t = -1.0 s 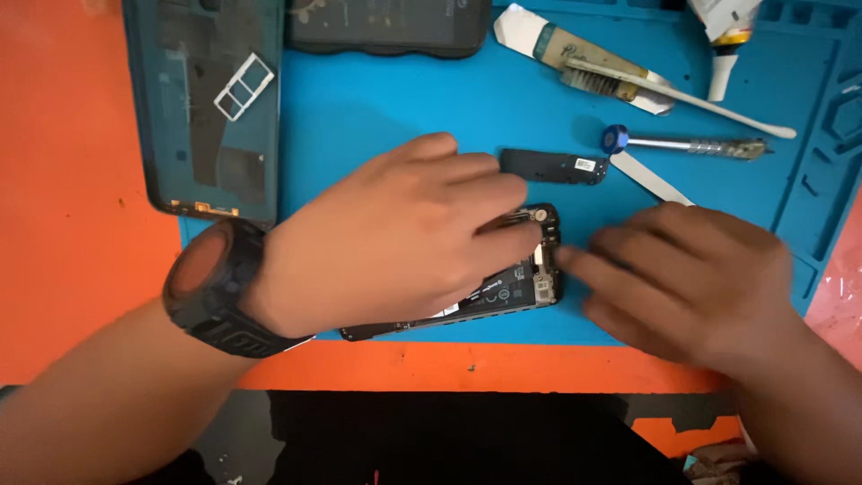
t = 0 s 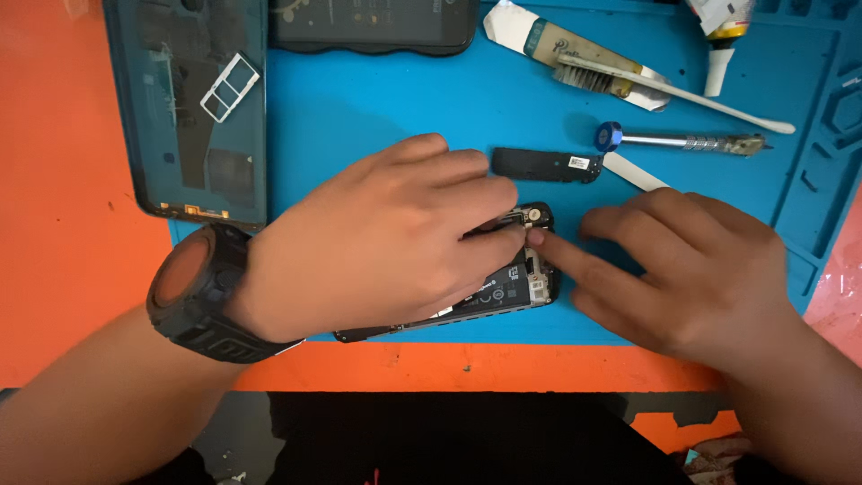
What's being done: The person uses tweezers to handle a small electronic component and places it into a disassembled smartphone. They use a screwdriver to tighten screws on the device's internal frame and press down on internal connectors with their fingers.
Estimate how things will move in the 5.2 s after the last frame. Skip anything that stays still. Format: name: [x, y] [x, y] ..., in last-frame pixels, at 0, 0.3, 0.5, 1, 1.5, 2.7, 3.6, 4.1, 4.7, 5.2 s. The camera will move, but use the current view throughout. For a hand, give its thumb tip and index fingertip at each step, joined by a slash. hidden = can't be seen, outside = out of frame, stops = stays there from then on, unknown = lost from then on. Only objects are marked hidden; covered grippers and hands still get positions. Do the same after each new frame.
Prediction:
disassembled smartphone: [465, 288] [464, 288] [461, 289] [464, 284] [462, 268] [437, 260] [423, 259] [425, 254] [439, 256] [442, 255]
silver screwdriver with blue cap: [683, 141] [683, 141] [683, 141] [683, 141] [683, 141] [683, 141] [683, 141] [683, 141] [683, 141] [678, 111]
metal tweezers: [649, 181] [637, 171] [664, 164] [664, 164] [664, 164] [664, 164] [664, 164] [664, 164] [664, 164] hidden
left hand: [506, 247]/[490, 240] [506, 248]/[490, 241] [493, 263]/[489, 244] [514, 296]/[498, 242] [482, 306]/[512, 235] [377, 271]/[404, 176] [345, 164]/[334, 197] [343, 141]/[367, 133] [360, 172]/[393, 163] [371, 179]/[394, 162]
right hand: [572, 248]/[538, 243] [565, 252]/[539, 233] [562, 251]/[539, 238] [561, 252]/[541, 236] [547, 277]/[555, 229] [519, 369]/[518, 292] [495, 241]/[455, 207] [491, 222]/[454, 185] [663, 157]/[708, 98] [662, 127]/[686, 97]

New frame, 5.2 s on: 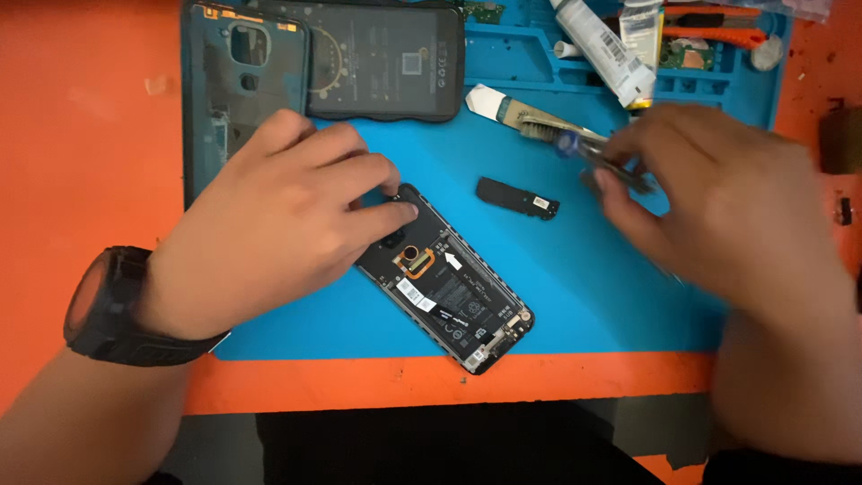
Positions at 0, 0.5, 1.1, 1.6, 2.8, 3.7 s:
disassembled smartphone: [442, 279] [437, 294] [434, 291] [434, 289] [415, 266] [431, 271]
silver screwdriver with blue cap: [613, 166] [562, 160] [583, 189] [599, 152] [556, 231] [540, 203]
small black cover plate with white label: [517, 198] [517, 198] [517, 198] [517, 198] [511, 262] [504, 268]
left hand: [383, 220]/[401, 206] [456, 281]/[445, 233] [455, 252]/[444, 237] [425, 340]/[430, 234] [426, 312]/[425, 224] [432, 346]/[468, 266]
right hand: [603, 177]/[617, 156] [570, 167]/[638, 95] [596, 188]/[678, 142] [521, 214]/[522, 166] [521, 285]/[511, 244] [506, 279]/[505, 238]

